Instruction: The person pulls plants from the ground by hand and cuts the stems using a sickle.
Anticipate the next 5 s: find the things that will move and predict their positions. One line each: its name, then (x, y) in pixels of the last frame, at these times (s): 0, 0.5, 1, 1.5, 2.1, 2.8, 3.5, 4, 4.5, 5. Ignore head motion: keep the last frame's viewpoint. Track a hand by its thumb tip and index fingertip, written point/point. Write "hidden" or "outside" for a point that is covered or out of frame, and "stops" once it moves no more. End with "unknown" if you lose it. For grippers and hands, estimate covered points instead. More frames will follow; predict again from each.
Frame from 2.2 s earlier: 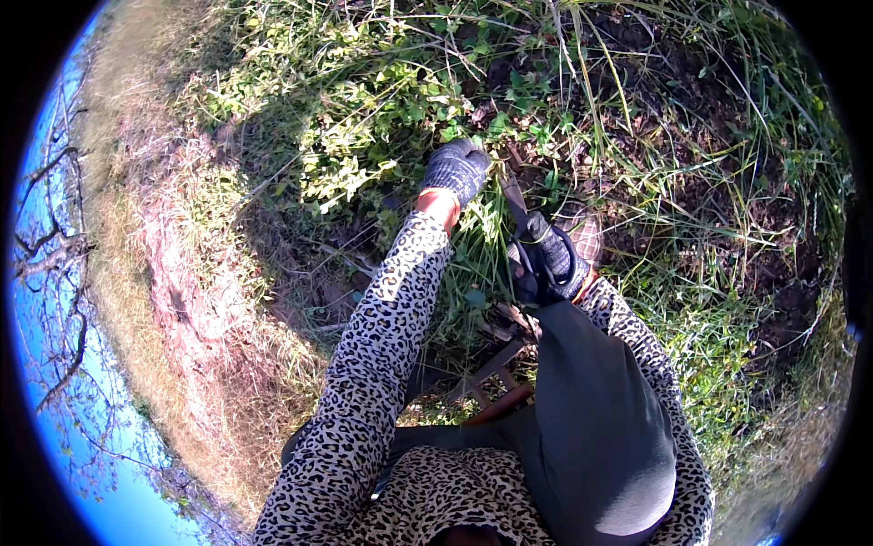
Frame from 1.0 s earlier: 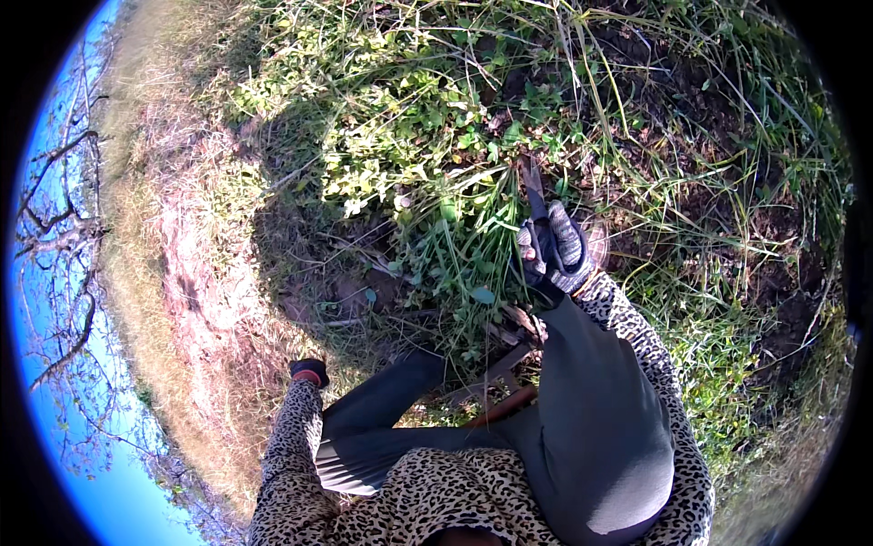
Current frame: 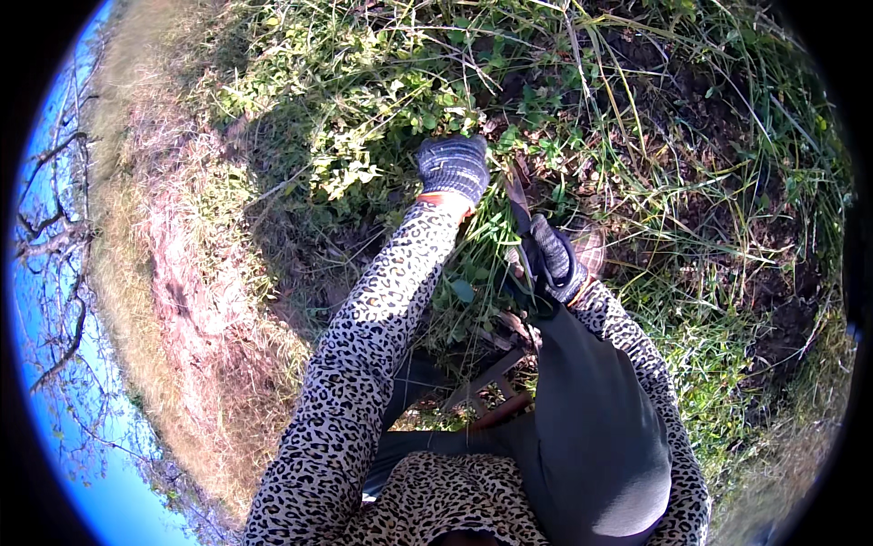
large metal shears with dark loop handles: (524, 225) (518, 221) (519, 225) (535, 217) (515, 233) (512, 225) (543, 213) (537, 221) (518, 228) (515, 227)
left hand: (474, 155)/(466, 159) (484, 180)/(469, 178) (441, 237)/(433, 228) (332, 388)/(323, 378) (466, 199)/(460, 177) (497, 212)/(487, 207) (339, 364)/(325, 349) (496, 197)/(484, 178) (488, 172)/(476, 168) (493, 177)/(477, 171)
right hand: (538, 219)/(511, 230) (507, 225)/(510, 242) (512, 225)/(516, 244) (560, 208)/(526, 226) (521, 221)/(512, 246) (508, 265)/(497, 236) (562, 207)/(530, 233) (560, 212)/(524, 245) (525, 228)/(514, 249) (521, 221)/(513, 242)

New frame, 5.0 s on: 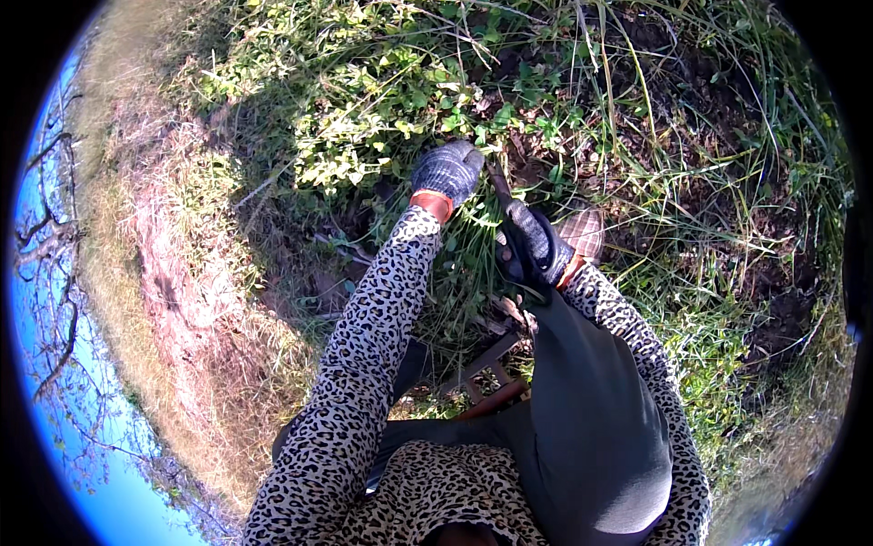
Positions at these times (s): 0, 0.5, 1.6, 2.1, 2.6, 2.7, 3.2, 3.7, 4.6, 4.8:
large metal shears with dark loop handles: (507, 209) (507, 215) (512, 201) (544, 208) (524, 212) (518, 220) (510, 201) (504, 201) (536, 213) (540, 209)
left hand: (484, 157)/(467, 151) (467, 149)/(461, 153) (310, 370)/(306, 365) (451, 211)/(439, 204) (487, 166)/(473, 169) (483, 158)/(466, 157) (489, 169)/(472, 162) (487, 168)/(472, 169) (322, 302)/(312, 292) (423, 240)/(417, 223)
right hand: (515, 202)/(506, 224) (519, 201)/(503, 230) (540, 190)/(506, 209) (554, 213)/(530, 243) (545, 214)/(520, 251) (537, 212)/(516, 250) (517, 186)/(501, 207) (496, 227)/(495, 208) (564, 201)/(529, 211) (570, 200)/(533, 218)

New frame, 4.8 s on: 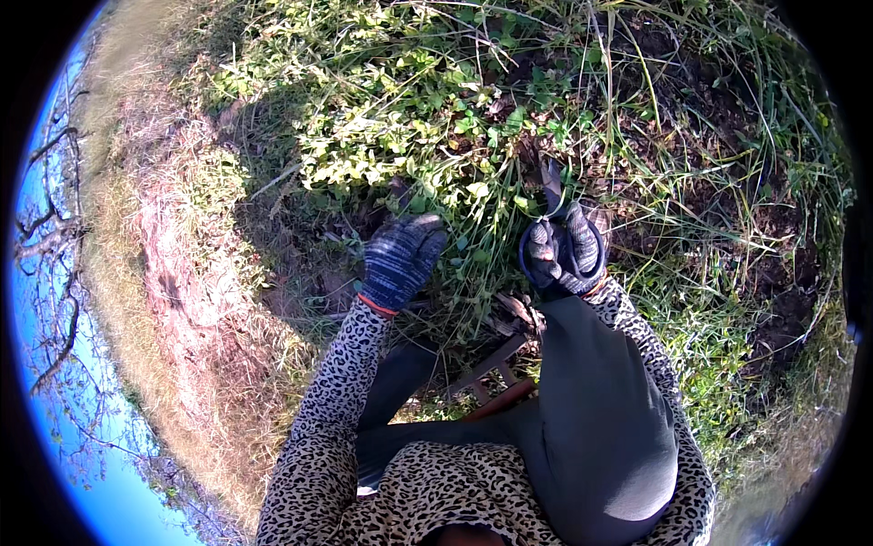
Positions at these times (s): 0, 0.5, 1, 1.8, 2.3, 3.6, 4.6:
large metal shears with dark loop handles: (555, 210) (536, 216) (533, 208) (566, 205) (565, 207) (555, 206) (526, 205)
left hand: (441, 238)/(435, 221) (502, 176)/(488, 173) (510, 175)/(496, 173) (343, 358)/(333, 346) (523, 170)/(511, 150) (501, 181)/(485, 177) (453, 211)/(446, 206)
right hand: (584, 203)/(549, 218) (560, 214)/(528, 238) (533, 209)/(523, 230) (581, 202)/(542, 213) (593, 205)/(557, 211) (579, 210)/(544, 229) (529, 212)/(525, 238)

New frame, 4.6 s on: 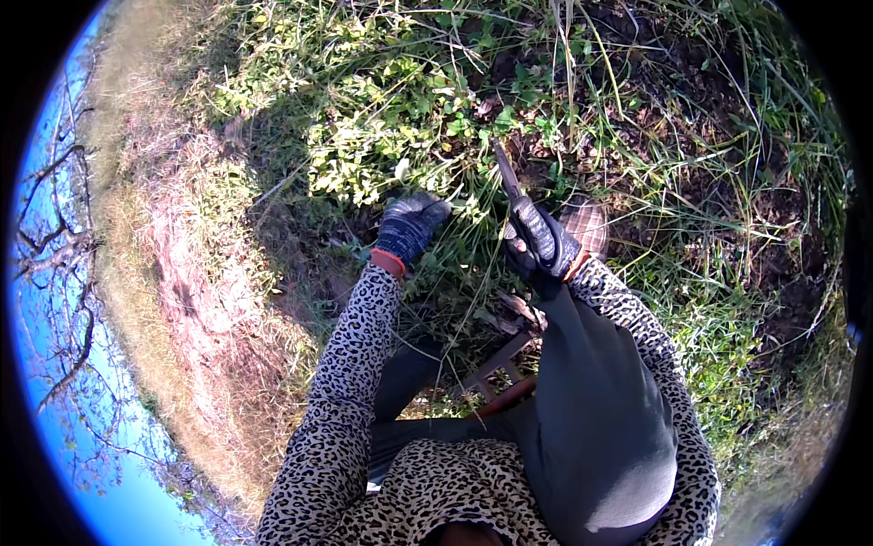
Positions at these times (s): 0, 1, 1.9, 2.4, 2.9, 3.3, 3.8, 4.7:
large metal shears with dark loop handles: (516, 202) (538, 190) (513, 209) (518, 206) (535, 221) (556, 218) (528, 219) (509, 206)
left hand: (447, 211)/(441, 207) (498, 172)/(487, 157) (472, 152)/(471, 156) (458, 205)/(461, 201) (348, 312)/(341, 298) (492, 184)/(484, 166) (479, 179)/(488, 175) (493, 182)/(488, 180)
right hand: (518, 208)/(517, 235) (552, 184)/(526, 217) (525, 202)/(513, 230) (517, 204)/(521, 235) (559, 212)/(511, 226) (585, 209)/(544, 217) (539, 214)/(529, 243) (513, 216)/(503, 226)

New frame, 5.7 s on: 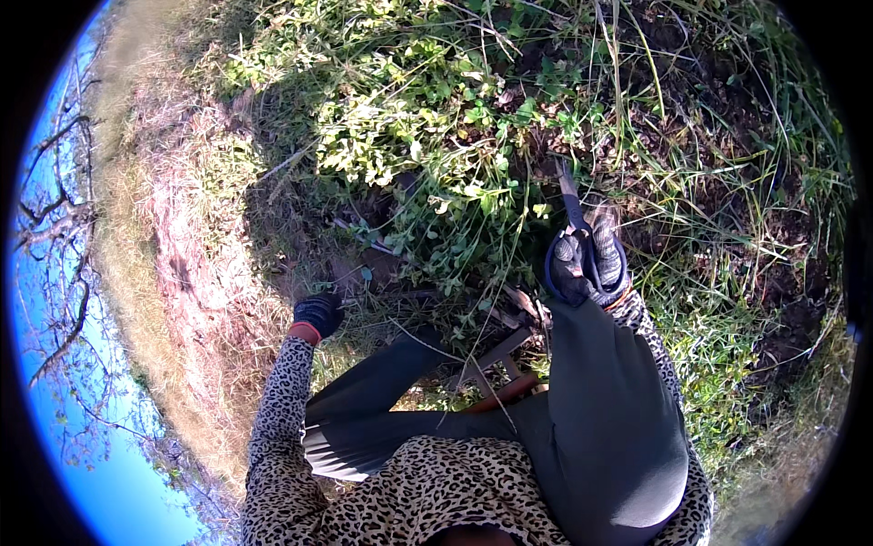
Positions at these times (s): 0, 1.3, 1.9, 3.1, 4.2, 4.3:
large metal shears with dark loop handles: (576, 221) (530, 194) (567, 188) (593, 200) stops
left hand: (342, 312)/(337, 305) (496, 167)/(489, 162) (373, 333)/(367, 323) (518, 312)/(516, 302) (489, 372)/(488, 361) (491, 368)/(490, 356)
right hand: (598, 213)/(571, 246) (521, 223)/(516, 174) (587, 189)/(556, 212) (613, 213)/(588, 181) (609, 203)/(579, 215) (611, 204)/(581, 221)

